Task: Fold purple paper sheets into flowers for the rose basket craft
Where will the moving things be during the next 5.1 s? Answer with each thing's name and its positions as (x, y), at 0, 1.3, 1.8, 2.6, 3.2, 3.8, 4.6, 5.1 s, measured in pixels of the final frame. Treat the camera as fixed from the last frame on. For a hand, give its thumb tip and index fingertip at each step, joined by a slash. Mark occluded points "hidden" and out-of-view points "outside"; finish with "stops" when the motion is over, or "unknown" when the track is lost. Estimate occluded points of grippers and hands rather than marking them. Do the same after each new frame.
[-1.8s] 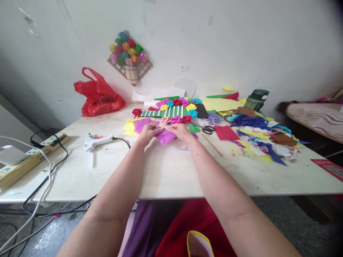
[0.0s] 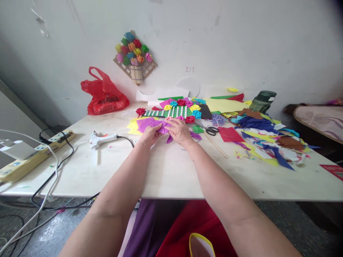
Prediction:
left hand: (162, 124)/(162, 123) (164, 127)/(167, 126) (168, 126)/(170, 126) (167, 126)/(169, 127) (172, 129)/(173, 127) (170, 127)/(171, 127) (164, 124)/(166, 123) (165, 125)/(165, 124)
right hand: (169, 130)/(163, 129) (170, 127)/(171, 129) (171, 127)/(173, 130) (171, 127)/(173, 132) (174, 127)/(173, 131) (171, 127)/(173, 132) (175, 121)/(174, 126) (174, 127)/(175, 128)

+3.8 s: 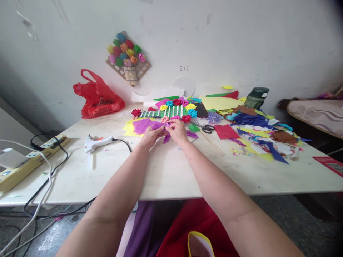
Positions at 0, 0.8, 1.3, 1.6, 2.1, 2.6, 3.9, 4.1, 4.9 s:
purple paper sheet: (164, 126) (164, 125) (165, 127) (165, 128) (167, 131) (167, 130) (165, 134) (166, 135) (169, 131)
left hand: (165, 127)/(167, 127) (159, 124)/(161, 123) (160, 125)/(161, 125) (161, 126)/(160, 126) (163, 127)/(163, 127) (164, 128)/(164, 129) (161, 127)/(163, 130) (164, 135)/(165, 135) (166, 131)/(164, 132)
right hand: (167, 127)/(169, 132) (170, 121)/(170, 126) (169, 127)/(171, 128) (168, 130)/(170, 129) (167, 126)/(168, 130) (164, 134)/(168, 135) (165, 134)/(169, 134) (165, 133)/(169, 134) (168, 123)/(168, 129)

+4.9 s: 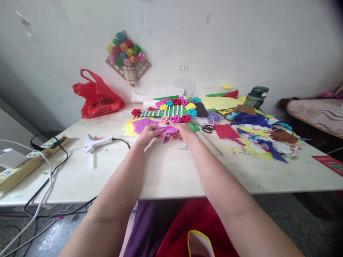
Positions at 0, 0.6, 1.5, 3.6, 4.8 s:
left hand: (166, 130)/(164, 132) (165, 132)/(165, 131) (161, 131)/(162, 127) (163, 133)/(164, 132) (165, 132)/(161, 138)
right hand: (168, 123)/(168, 129) (167, 130)/(168, 130) (169, 130)/(166, 126) (168, 127)/(172, 132) (166, 133)/(170, 137)

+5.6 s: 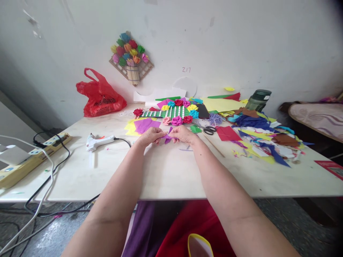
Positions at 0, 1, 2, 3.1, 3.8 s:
left hand: (168, 134)/(160, 138) (162, 126)/(158, 133) (165, 127)/(162, 132) (161, 124)/(160, 128) (166, 128)/(164, 131)

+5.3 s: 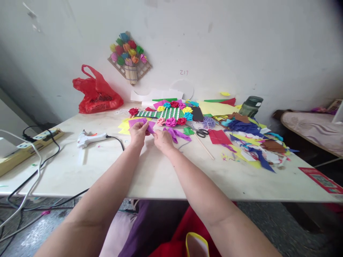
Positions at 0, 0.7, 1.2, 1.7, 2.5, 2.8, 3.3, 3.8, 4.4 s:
purple paper sheet: (151, 130) (162, 125) (162, 127) (160, 132) (154, 133) (152, 132) (152, 132) (152, 132) hidden
purple paper sheet: (138, 123) (138, 123) (138, 123) (138, 123) (138, 123) (138, 123) (136, 127) (131, 126) (147, 135)
left hand: (150, 122)/(146, 127) (141, 120)/(141, 123) (136, 127)/(136, 126) (135, 130)/(133, 127) (141, 134)/(139, 127) (146, 134)/(146, 132) (145, 132)/(144, 132) (137, 120)/(137, 119) (158, 127)/(160, 126)
right hand: (154, 134)/(154, 136) (167, 126)/(166, 129) (168, 128)/(165, 127) (166, 133)/(162, 133) (158, 135)/(154, 132) (153, 140)/(150, 138) (153, 140)/(150, 138) (153, 130)/(152, 127) (162, 126)/(162, 126)

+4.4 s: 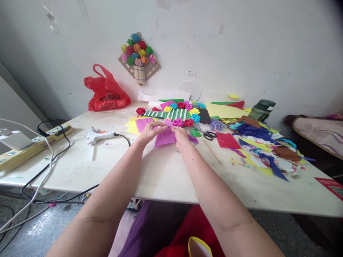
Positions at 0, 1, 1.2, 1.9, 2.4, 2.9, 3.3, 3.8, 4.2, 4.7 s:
purple paper sheet: (166, 135) (162, 142) (162, 143) (163, 142) (164, 142) (165, 143) (165, 144) (165, 145) (164, 148) (164, 149)
left hand: (166, 128)/(168, 127) (159, 131)/(157, 131) (159, 132)/(157, 132) (158, 131)/(160, 129) (157, 130)/(160, 127) (159, 133)/(162, 129) (161, 134)/(163, 128) (160, 133)/(163, 131) (163, 135)/(161, 138) (164, 136)/(163, 138)
right hand: (169, 127)/(169, 126) (167, 130)/(167, 131) (167, 132)/(166, 132) (167, 132)/(166, 129) (170, 131)/(167, 128) (172, 126)/(169, 130) (169, 127)/(167, 129) (167, 131)/(169, 134) (165, 133)/(168, 136) (165, 134)/(168, 137)

